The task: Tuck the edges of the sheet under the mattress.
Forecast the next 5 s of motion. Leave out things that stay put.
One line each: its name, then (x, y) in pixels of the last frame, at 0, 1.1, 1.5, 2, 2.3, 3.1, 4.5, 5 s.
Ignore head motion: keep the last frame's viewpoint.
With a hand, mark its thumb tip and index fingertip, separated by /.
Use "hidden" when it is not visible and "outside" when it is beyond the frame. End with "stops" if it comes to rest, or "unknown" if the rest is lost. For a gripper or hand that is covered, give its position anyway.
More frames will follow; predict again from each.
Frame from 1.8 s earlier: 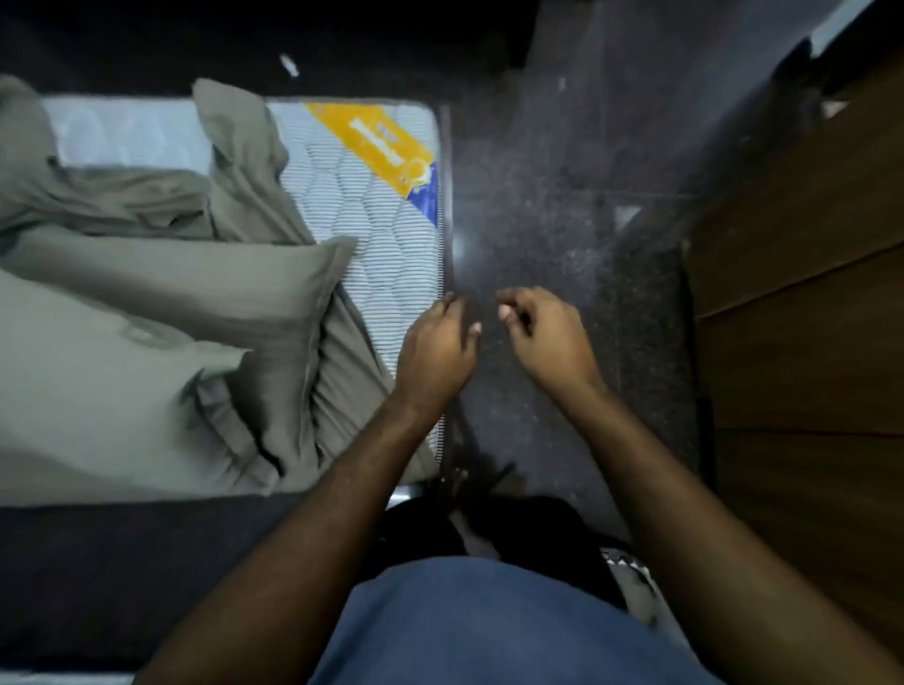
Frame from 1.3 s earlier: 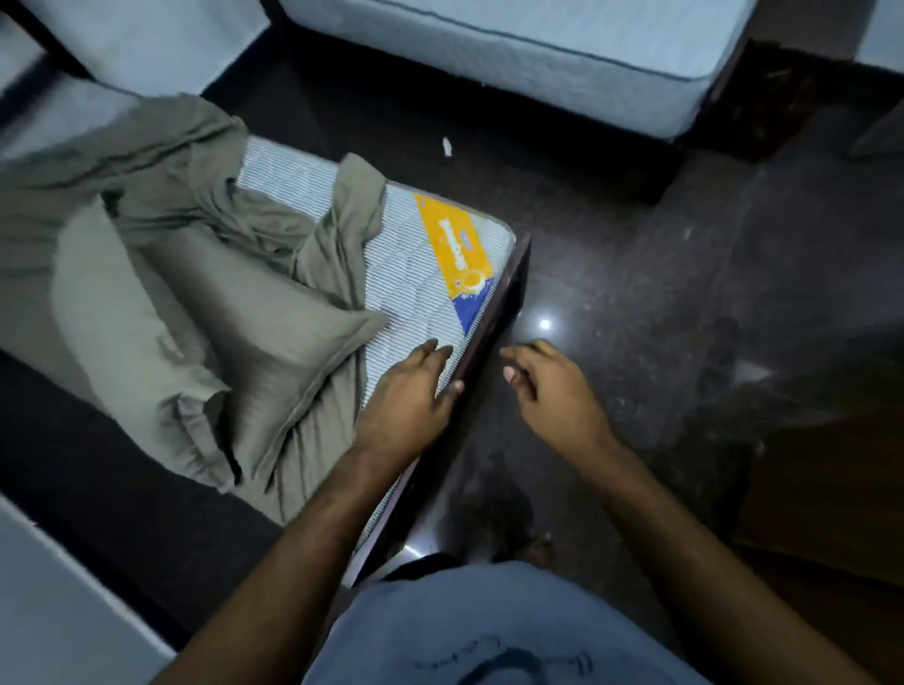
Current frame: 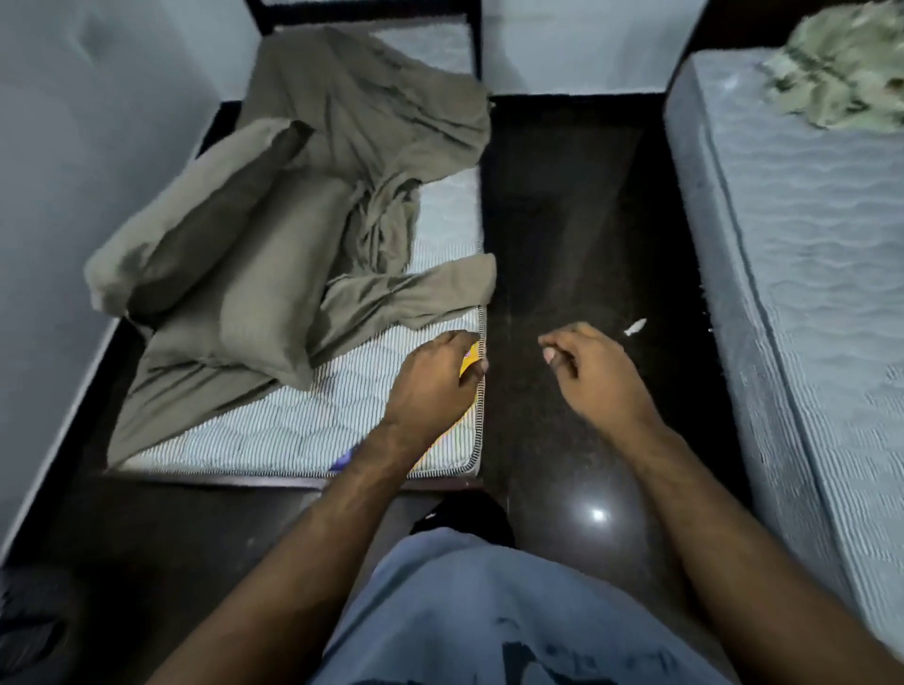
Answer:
olive green bed sheet: (381, 191) (381, 191) (381, 191) (370, 270) (362, 270) (379, 248) (428, 287) (418, 296)
left hand: (482, 365)/(474, 342) (446, 228)/(427, 229) (408, 235)/(392, 241) (415, 301)/(394, 304) (416, 304)/(393, 305) (402, 303)/(403, 316) (442, 369)/(457, 370) unknown
right hand: (551, 351)/(542, 343) (448, 202)/(442, 207) (395, 235)/(383, 242) (394, 295)/(375, 286) (393, 295)/(375, 287) (409, 292)/(400, 292) unknown

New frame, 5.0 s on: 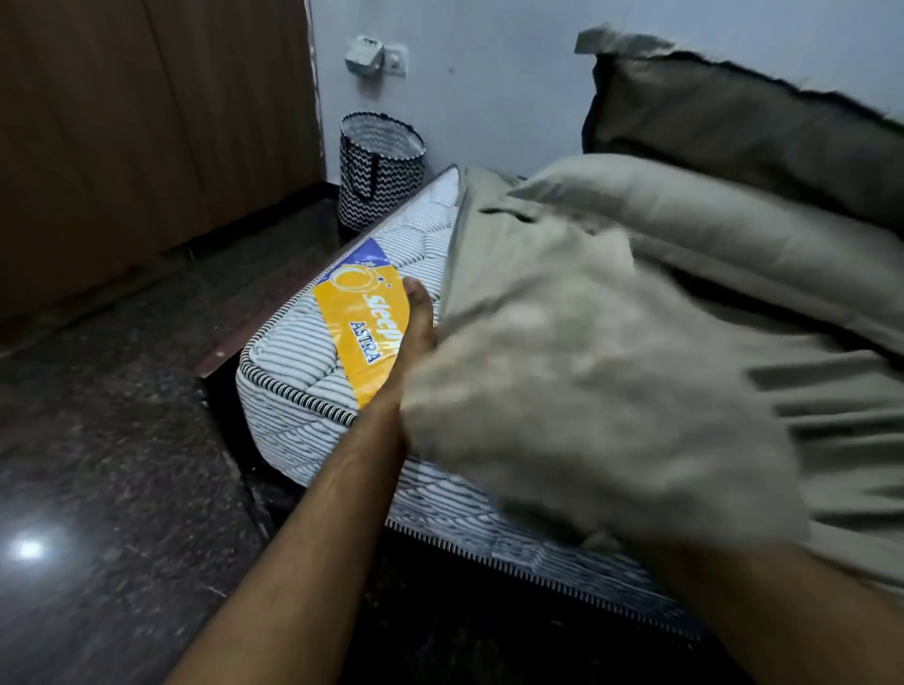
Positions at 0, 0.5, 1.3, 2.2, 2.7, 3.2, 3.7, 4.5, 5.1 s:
olive green bed sheet: (641, 375) (604, 334) (462, 388) (460, 386) (436, 358) (375, 394) (360, 404) (392, 379) (356, 427)

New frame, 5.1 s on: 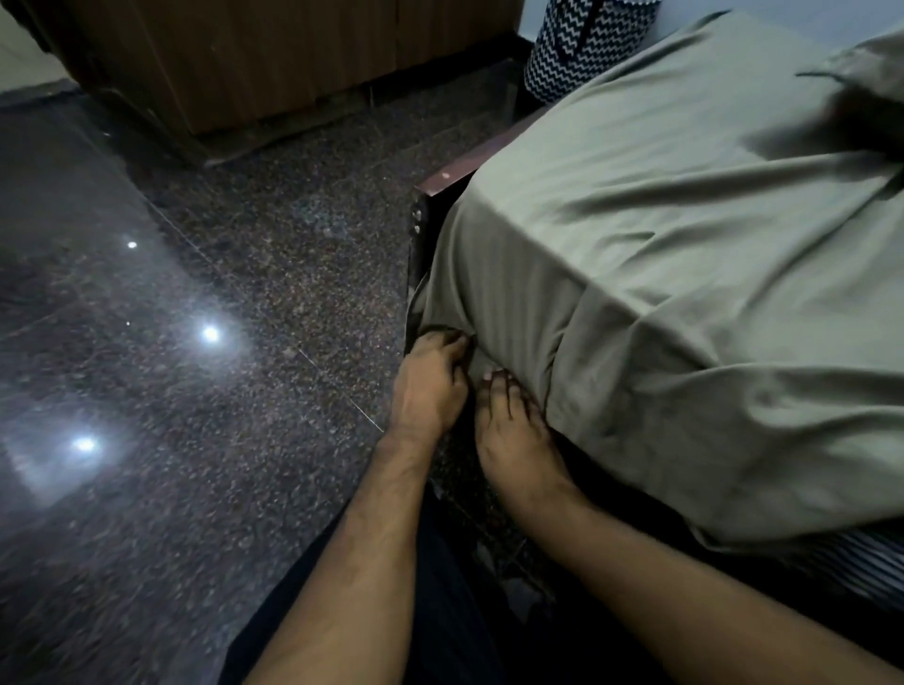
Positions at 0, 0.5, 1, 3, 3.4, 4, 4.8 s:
olive green bed sheet: (734, 268) (676, 286) (684, 271) hidden hidden (874, 338) outside
left hand: (453, 368)/(464, 343) (466, 353)/(460, 354) (476, 346)/(463, 352) unknown
right hand: (494, 424)/(499, 386) (472, 384)/(484, 351) (497, 397)/(508, 349) unknown

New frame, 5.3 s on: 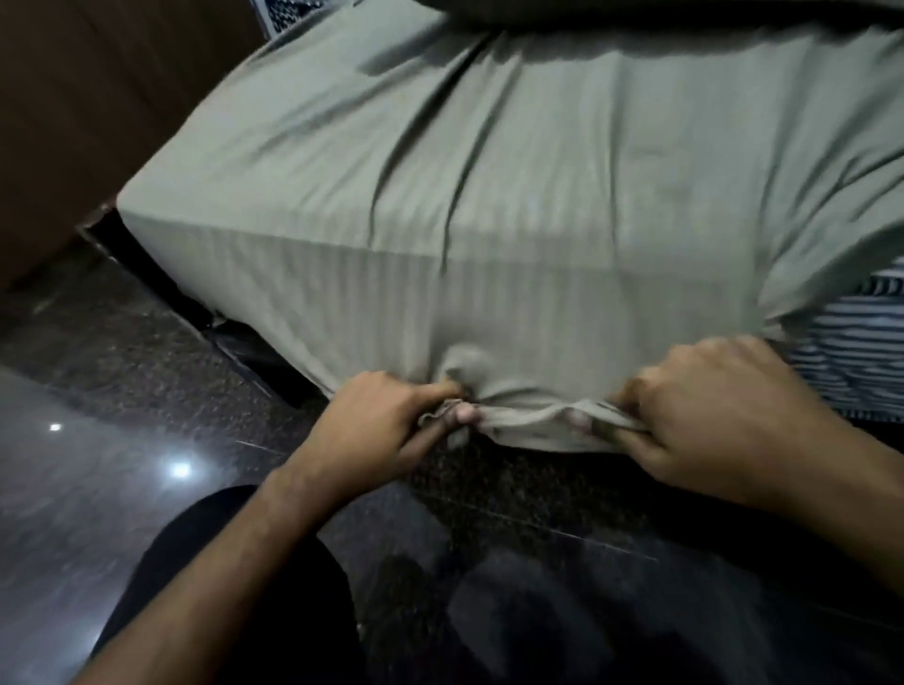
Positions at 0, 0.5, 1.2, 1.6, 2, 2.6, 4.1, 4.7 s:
olive green bed sheet: (579, 184) (556, 171) (564, 183) (527, 182) (514, 182) (517, 189) (487, 189) (555, 179)
left hand: (466, 410)/(455, 407) (487, 401)/(487, 398) (388, 364)/(377, 356) (365, 371)/(368, 354) (391, 366)/(391, 372) (334, 360)/(327, 360) (345, 325)/(340, 340) (407, 389)/(418, 369)
right hand: (570, 409)/(609, 413) (609, 400)/(610, 391) (455, 436)/(451, 393) (422, 416)/(422, 361) (460, 413)/(447, 369) (459, 404)/(464, 355) (383, 389)/(384, 331) (473, 427)/(479, 379)

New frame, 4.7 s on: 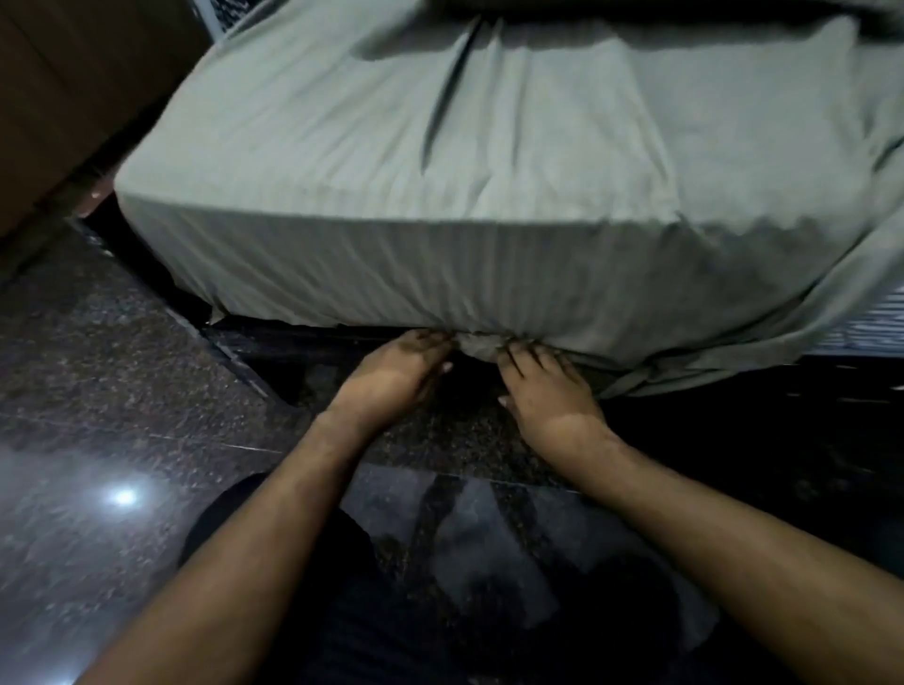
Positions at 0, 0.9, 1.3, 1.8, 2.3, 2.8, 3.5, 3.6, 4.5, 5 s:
olive green bed sheet: (579, 155) (637, 162) (633, 157) (621, 165) (715, 146) (811, 107) outside outside outside outside
left hand: (448, 367)/(449, 348) (558, 334)/(536, 344) (553, 350)/(543, 339) (513, 330)/(495, 339) (588, 326)/(562, 333) outside outside outside outside outside
right hand: (506, 399)/(506, 353) (567, 360)/(565, 349) (583, 346)/(590, 360) (591, 380)/(592, 342) (738, 346)/(735, 347) outside outside outside outside outside

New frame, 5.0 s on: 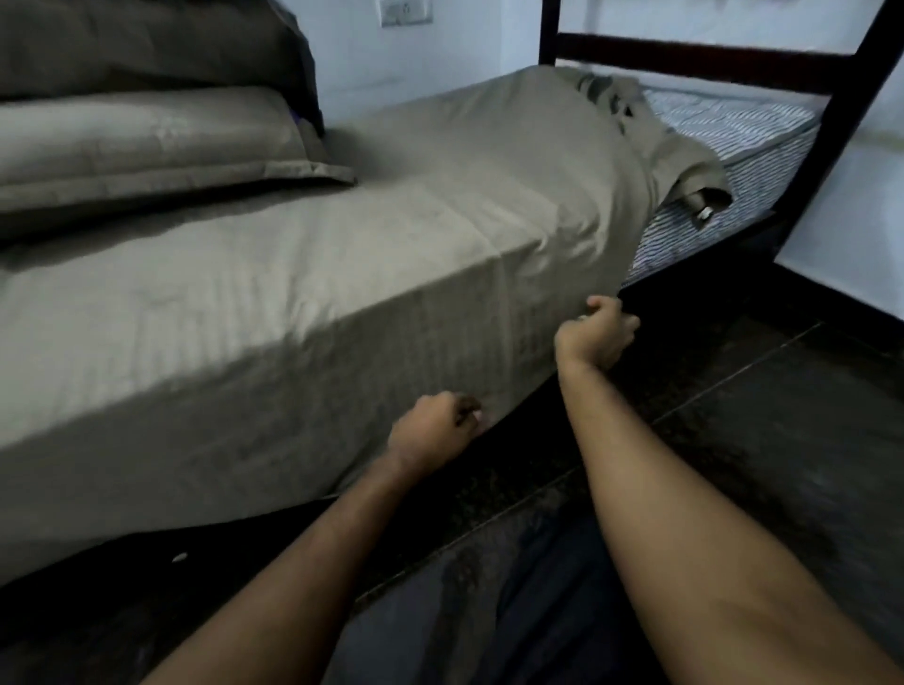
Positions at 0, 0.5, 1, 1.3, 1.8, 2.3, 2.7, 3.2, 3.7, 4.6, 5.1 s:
olive green bed sheet: (339, 282) (318, 293) (266, 311) (246, 322) (222, 330) (219, 329) (224, 330) (265, 316) (337, 298) (350, 288) (366, 285)
left hand: (478, 415)/(480, 412) (337, 487)/(325, 463) (308, 474)/(290, 443) (289, 477)/(287, 453) (240, 538)/(214, 512) (251, 484)/(258, 455) (218, 443)/(218, 452) (356, 462)/(364, 428) (441, 393)/(443, 375) (452, 380)/(447, 360) (457, 384)/(480, 360)
right hand: (584, 326)/(590, 307) (378, 463)/(381, 448) (369, 481)/(368, 436) (331, 492)/(338, 453) (330, 441)/(353, 425) (318, 449)/(337, 439) (290, 443)/(317, 451) (392, 419)/(402, 407) (471, 355)/(482, 363) (465, 356)/(472, 348) (513, 347)/(522, 352)

